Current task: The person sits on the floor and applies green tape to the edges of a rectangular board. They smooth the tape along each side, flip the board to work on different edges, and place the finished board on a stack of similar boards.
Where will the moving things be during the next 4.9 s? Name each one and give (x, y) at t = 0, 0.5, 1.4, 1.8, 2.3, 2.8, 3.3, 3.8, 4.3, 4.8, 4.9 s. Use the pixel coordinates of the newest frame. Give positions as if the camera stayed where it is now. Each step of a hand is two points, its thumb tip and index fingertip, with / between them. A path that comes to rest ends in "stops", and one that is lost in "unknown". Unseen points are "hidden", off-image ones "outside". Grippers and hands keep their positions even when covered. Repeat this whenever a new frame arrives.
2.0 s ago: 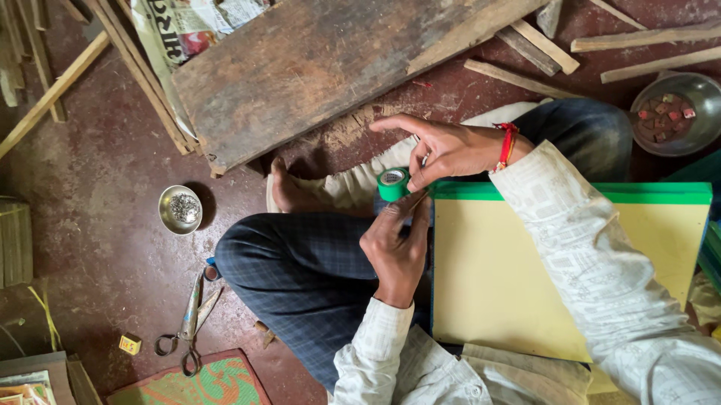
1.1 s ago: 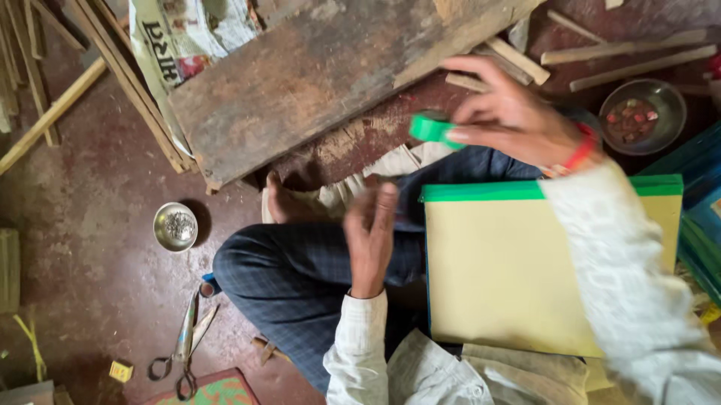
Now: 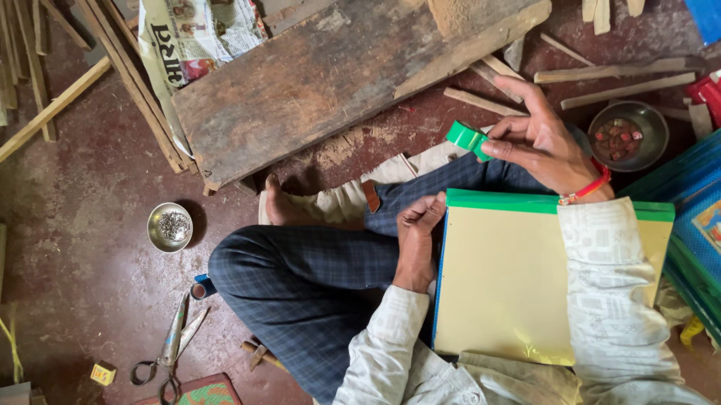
cream rectangular board with green taped edges: (546, 277) (544, 277) (539, 279) (562, 284) (532, 270) (541, 261) stops
green tape roll: (464, 137) (460, 137) (308, 103) (318, 105) stops
small rusty blade: (371, 196) (371, 196) (371, 196) (371, 196) (436, 198) (506, 201) (499, 221) (502, 213) (507, 211) (531, 228) hidden
left hand: (439, 194)/(449, 204) (436, 184)/(438, 205) (317, 119)/(302, 107) (333, 139)/(319, 132) (350, 181)/(347, 184) (508, 205)/(505, 194) (516, 210)/(515, 196) (515, 207)/(516, 192) (522, 203)/(518, 191) (531, 198)/(526, 215) (530, 201)/(524, 210)
right hand: (485, 150)/(495, 81) (479, 153)/(490, 84) (601, 161)/(603, 129) (572, 210)/(578, 195) (525, 193)/(529, 190) (535, 202)/(536, 186) (541, 203)/(538, 188) (545, 204)/(529, 185) (549, 199)/(530, 170) (538, 203)/(528, 157) (539, 203)/(529, 158)

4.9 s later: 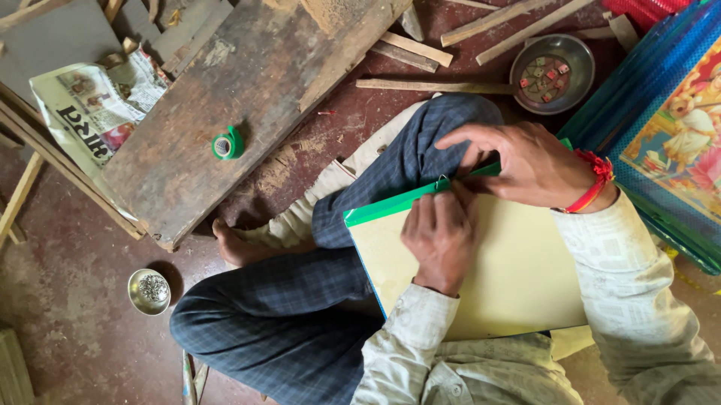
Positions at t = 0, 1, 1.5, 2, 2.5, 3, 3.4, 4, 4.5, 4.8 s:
cream rectangular board with green taped edges: (481, 247) (481, 302) (490, 313) (492, 307) (457, 289) (421, 317) (428, 329) (427, 344) (399, 362) (397, 354)
left hand: (457, 189)/(450, 201) (379, 253)/(381, 250) (365, 288)/(373, 276) (355, 289)/(362, 261) (334, 290)/(324, 271) (288, 311)/(285, 291) (432, 332)/(411, 297) (411, 316)/(419, 286) (407, 329)/(398, 321) (380, 309)/(320, 275)
right hand: (465, 188)/(443, 145) (443, 256)/(462, 237) (462, 277)/(462, 265) (467, 269)/(465, 264) (575, 227)/(516, 199) (545, 291)/(530, 271) (556, 300)/(543, 279) (556, 295)/(556, 240) (520, 308)/(504, 281) (474, 284)/(485, 280)

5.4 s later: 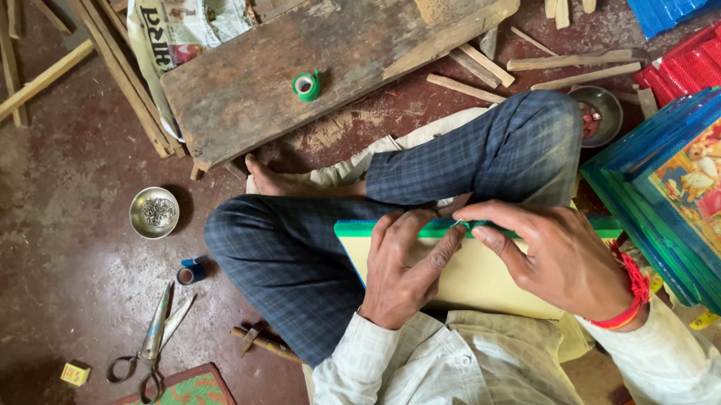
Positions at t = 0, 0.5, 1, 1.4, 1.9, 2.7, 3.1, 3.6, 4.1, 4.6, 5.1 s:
cream rectangular board with green taped edges: (473, 268) (479, 267) (481, 274) (481, 278) (482, 281) (489, 288) (491, 307) (492, 293) (496, 294) (479, 289) (486, 251)
left hand: (440, 262)/(457, 230) (472, 276)/(468, 249) (456, 281)/(447, 250) (447, 284)/(451, 261) (470, 291)/(449, 275) (462, 304)/(479, 264) (460, 289)/(463, 271) (467, 289)/(467, 275) (482, 297)/(463, 277) (454, 288)/(459, 273) (378, 208)/(384, 197)
right hand: (478, 236)/(465, 216) (494, 271)/(463, 237) (511, 291)/(472, 271) (502, 298)/(501, 285) (499, 302)/(502, 284) (507, 310)/(514, 300) (517, 327)/(530, 322) (514, 315)/(532, 304) (511, 313)/(526, 301) (502, 318)/(472, 282) (521, 206)/(529, 190)

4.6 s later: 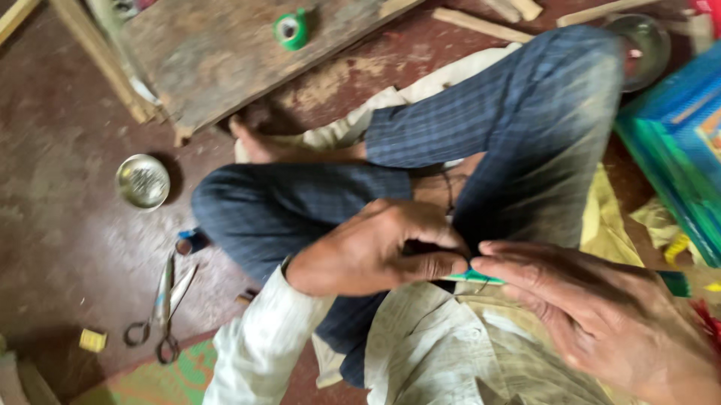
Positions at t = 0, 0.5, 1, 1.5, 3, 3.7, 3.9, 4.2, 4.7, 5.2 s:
cream rectangular board with green taped edges: (490, 276) (498, 225) (515, 123) (562, 142) (536, 205) (557, 180) (557, 180) (557, 180) (556, 180) (553, 186)
green tape roll: (291, 30) (291, 30) (291, 30) (291, 30) (304, 31) (503, 146) (508, 154) (475, 148) (416, 127) (423, 124)
left hand: (463, 278)/(468, 258) (377, 173)/(384, 159) (361, 138)/(364, 138) (414, 182)/(408, 143) (301, 57)/(290, 36) (486, 205)/(484, 175) (488, 207)/(486, 180) (461, 194)/(457, 171) (402, 144)/(392, 151) (408, 141)/(396, 148)
right hand: (514, 304)/(483, 266) (544, 172)/(556, 155) (637, 224)/(605, 202) (630, 79)/(634, 46) (635, 132)/(645, 104) (518, 195)/(523, 113) (517, 189)/(523, 115) (598, 127)/(683, 52) (664, 100)/outside (652, 106)/(703, 55)

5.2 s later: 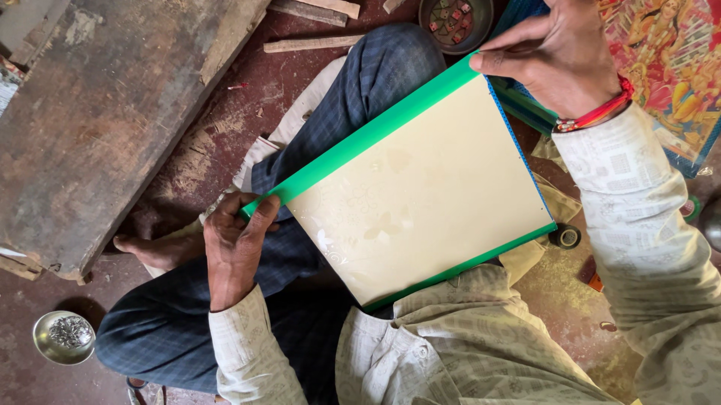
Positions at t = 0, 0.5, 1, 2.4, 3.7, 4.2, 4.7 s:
cream rectangular board with green taped edges: (419, 191) (412, 193) (391, 204) (410, 184) (419, 156) (408, 166) (436, 193)
green tape roll: (250, 208) (245, 208) (202, 231) (225, 219) (259, 228) (242, 241) (263, 278)
left hand: (275, 201)/(272, 207) (270, 201)/(266, 206) (245, 214)/(248, 217) (271, 198)/(262, 207) (294, 221)/(276, 231) (299, 239)/(270, 245) (330, 273)/(286, 271)
right hand: (481, 65)/outside (475, 66)/outside (470, 80)/(493, 28) (482, 41)/(507, 8) (269, 145)/(249, 99) (394, 27)/(380, 5) (414, 48)/(457, 79)

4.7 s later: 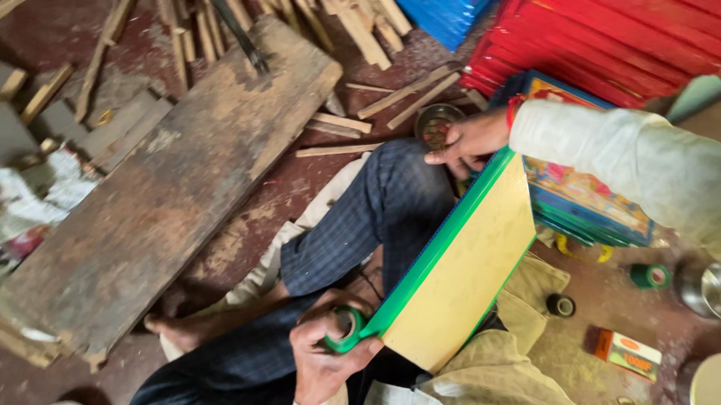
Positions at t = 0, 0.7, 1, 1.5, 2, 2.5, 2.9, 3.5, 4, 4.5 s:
cream rectangular board with green taped edges: (464, 264) (464, 262) (463, 262) (447, 267) (455, 249) (455, 245) (451, 245) (446, 256) (450, 283) (437, 276)
green tape roll: (344, 328) (342, 341) (338, 344) (331, 334) (343, 325) (343, 323) (344, 326) (331, 311) (322, 264) (299, 256)
left hand: (382, 341)/(342, 341) (376, 356)/(340, 352) (374, 358)/(336, 354) (370, 346)/(332, 347) (369, 335)/(341, 335) (367, 326)/(337, 334) (366, 325)/(340, 337) (345, 311)/(330, 323) (320, 252)/(315, 248) (301, 254)/(303, 249)
right hand: (429, 161)/(465, 180) (524, 130)/(490, 100) (528, 111)/(487, 99) (419, 232)/(413, 223) (346, 278)/(352, 270) (338, 261)/(310, 234) (371, 329)/(362, 317) (433, 212)/(421, 207) (465, 167)/(459, 149) (310, 244)/(285, 227)

